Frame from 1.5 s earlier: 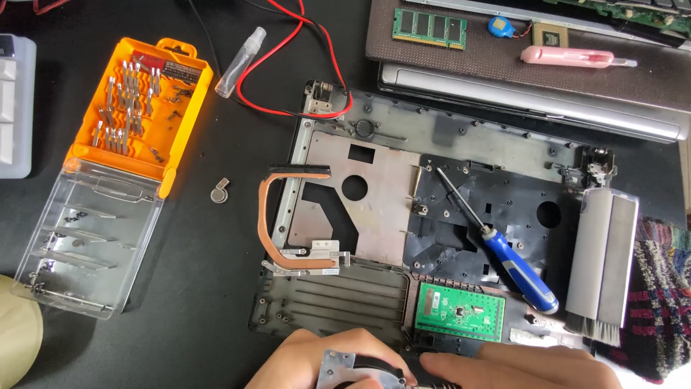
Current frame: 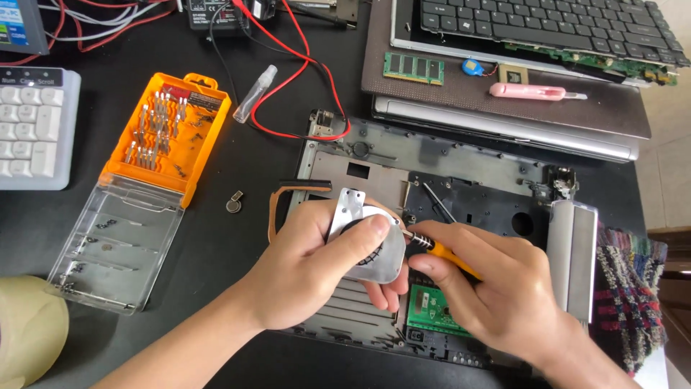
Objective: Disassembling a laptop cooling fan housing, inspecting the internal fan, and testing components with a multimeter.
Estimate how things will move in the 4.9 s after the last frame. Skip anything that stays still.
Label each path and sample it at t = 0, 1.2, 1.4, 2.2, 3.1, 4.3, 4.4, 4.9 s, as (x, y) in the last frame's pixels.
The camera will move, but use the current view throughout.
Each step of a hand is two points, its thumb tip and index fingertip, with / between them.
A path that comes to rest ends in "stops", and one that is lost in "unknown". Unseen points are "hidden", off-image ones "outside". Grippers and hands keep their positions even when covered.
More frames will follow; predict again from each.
laptop cooling fan body: (365, 246) (361, 249) (361, 250) (368, 249) (374, 255) (371, 253) (374, 254) (396, 283)
silver fan cover plate: (367, 242) (362, 245) (362, 246) (369, 245) (376, 253) (373, 252) (376, 253) (400, 282)
orange and black screwdriver: (445, 254) (424, 259) (425, 262) (435, 258) (447, 253) (428, 257) (431, 257) (437, 249)
left hand: (389, 221)/(398, 275) (372, 221)/(401, 252) (371, 222)/(403, 256) (378, 220)/(412, 248) (377, 227)/(384, 291) (362, 220)/(389, 280) (365, 222)/(389, 286) (392, 239)/(406, 332)
right hand: (417, 266)/(422, 232) (417, 273)/(392, 240) (419, 274)/(391, 240) (418, 264)/(405, 235) (423, 258)/(420, 241) (419, 256)/(400, 253) (423, 259)/(402, 255) (451, 254)/(417, 254)

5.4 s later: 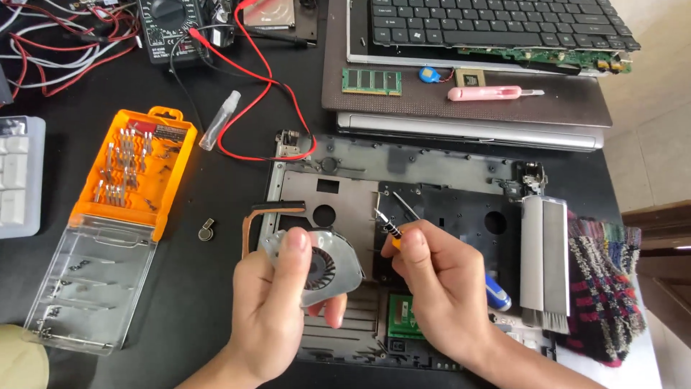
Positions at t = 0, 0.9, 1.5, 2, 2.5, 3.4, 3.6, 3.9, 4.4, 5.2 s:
laptop cooling fan body: (317, 268) (334, 277) (350, 274) (346, 268) (353, 270) (356, 270) (362, 267) (370, 262) (364, 269) (376, 287)
silver fan cover plate: (320, 267) (336, 281) (353, 280) (347, 275) (356, 277) (359, 267) (366, 265) (376, 260) (378, 267) (382, 271)
orange and black screwdriver: (402, 242) (434, 204) (416, 213) stops
left hand: (302, 233)/(335, 304) (317, 268)/(353, 312) (342, 271)/(354, 274) (362, 275)/(357, 253) (369, 278)/(361, 268) (370, 279)/(371, 259) (378, 294)/(376, 240) (380, 307)/(375, 218) (373, 299)/(377, 246) (379, 309)/(376, 284)
right hand: (411, 235)/(385, 260) (427, 202)/(424, 189) (381, 280)/(380, 257) (377, 265)/(377, 255) (386, 271)/(387, 273) (384, 269)/(384, 267) (394, 256)/(388, 262) (406, 251)/(399, 267) (374, 330)/(371, 235) (388, 296)/(367, 235)

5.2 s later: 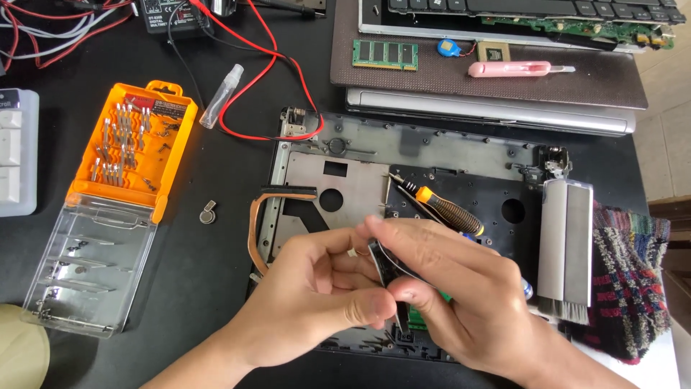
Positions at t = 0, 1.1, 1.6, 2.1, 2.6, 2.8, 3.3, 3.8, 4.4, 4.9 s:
laptop cooling fan body: (389, 281) (400, 304) (407, 298) (398, 289) (385, 251) (385, 247) (338, 230) (343, 242) (353, 222) (353, 222)
silver fan cover plate: (397, 265) (385, 271) (386, 268) (482, 213) (470, 199) (461, 206) (443, 207) (435, 212) (417, 235) (403, 234)
left hand: (393, 306)/(388, 277) (394, 277)/(429, 249) (396, 278)/(430, 246) (374, 281)/(408, 243) (366, 249)/(388, 215) (369, 251)/(387, 214) (343, 217)/(361, 212) (369, 241)/(369, 220) (386, 260)/(401, 266) (375, 248)/(376, 268)
right hand: (404, 294)/(381, 224) (404, 272)/(372, 247) (409, 258)/(371, 246) (506, 159)/(454, 195) (501, 147)/(445, 184) (495, 152)/(435, 184) (469, 170)/(417, 171) (417, 221)/(414, 199) (420, 228)/(399, 250) (411, 243)/(393, 232)

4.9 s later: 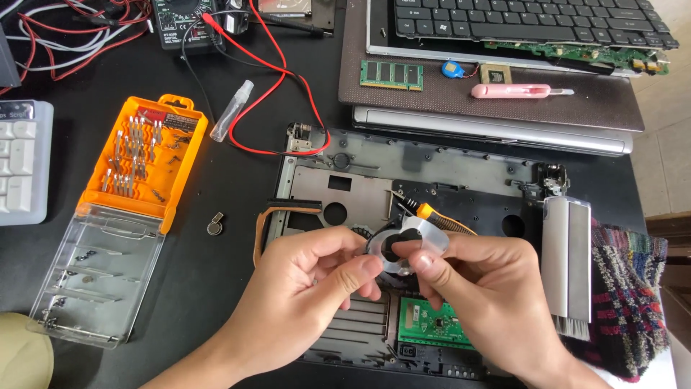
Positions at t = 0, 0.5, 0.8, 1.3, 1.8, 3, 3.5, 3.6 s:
silver fan cover plate: (406, 249) (403, 249) (385, 280) (388, 288) (385, 284) (380, 278) (380, 271) (380, 265)
left hand: (379, 263)/(379, 282) (378, 265)/(376, 288) (366, 250)/(368, 294) (379, 273)/(382, 289) (377, 265)/(383, 273) (369, 261)/(380, 271) (367, 257)/(376, 263) (364, 253)/(374, 256)
right hand: (413, 257)/(395, 246) (412, 251)/(392, 259) (399, 263)/(388, 293) (395, 267)/(390, 276) (397, 266)/(397, 280) (399, 275)/(413, 312) (400, 273)/(389, 288) (402, 263)/(389, 281)

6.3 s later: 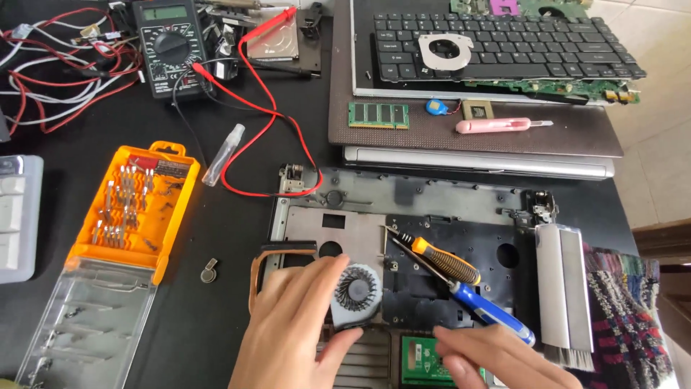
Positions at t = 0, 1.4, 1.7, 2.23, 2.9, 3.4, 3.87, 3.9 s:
laptop cooling fan body: (355, 293) (386, 348) (389, 351) (394, 358) (391, 354) (395, 357) (402, 368) (402, 368)
left hand: (358, 335)/(344, 257) outside/(369, 302) outside/(374, 307) outside/(379, 315) outside/(374, 309) outside/(385, 315) outside/(392, 321) outside/(391, 321)
right hand: (446, 357)/(427, 334) outside/(407, 326) (522, 385)/outside outside/(423, 339) outside/(421, 333) outside/(448, 365) outside/(428, 344) outside/(428, 343)

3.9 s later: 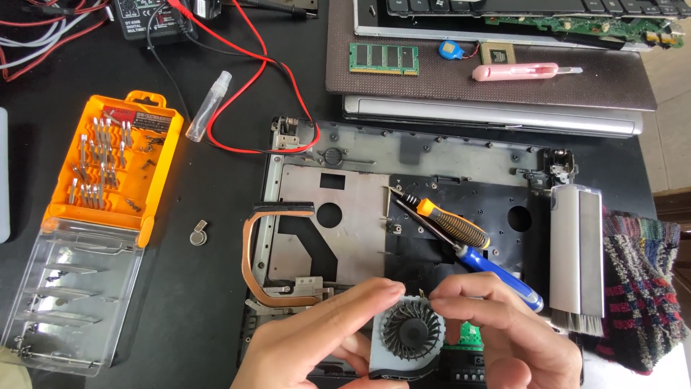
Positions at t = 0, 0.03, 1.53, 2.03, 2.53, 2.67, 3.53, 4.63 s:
laptop cooling fan body: (408, 335) (408, 335) (402, 347) (385, 333) (376, 340) (370, 342) (379, 366) (381, 375)
left hand: (399, 378)/(398, 286) (399, 378)/(398, 286) (395, 358)/(398, 345) (382, 346)/(382, 327) (394, 354)/(376, 329) (400, 362)/(389, 300) (403, 375)/(403, 337) outside/(400, 362)
right hand: (513, 364)/(436, 310) (513, 363)/(436, 309) (434, 356)/(419, 322) (447, 352)/(417, 312) (432, 348)/(428, 329) (433, 350)/(425, 332) (458, 381)/(453, 362) outside/(490, 367)

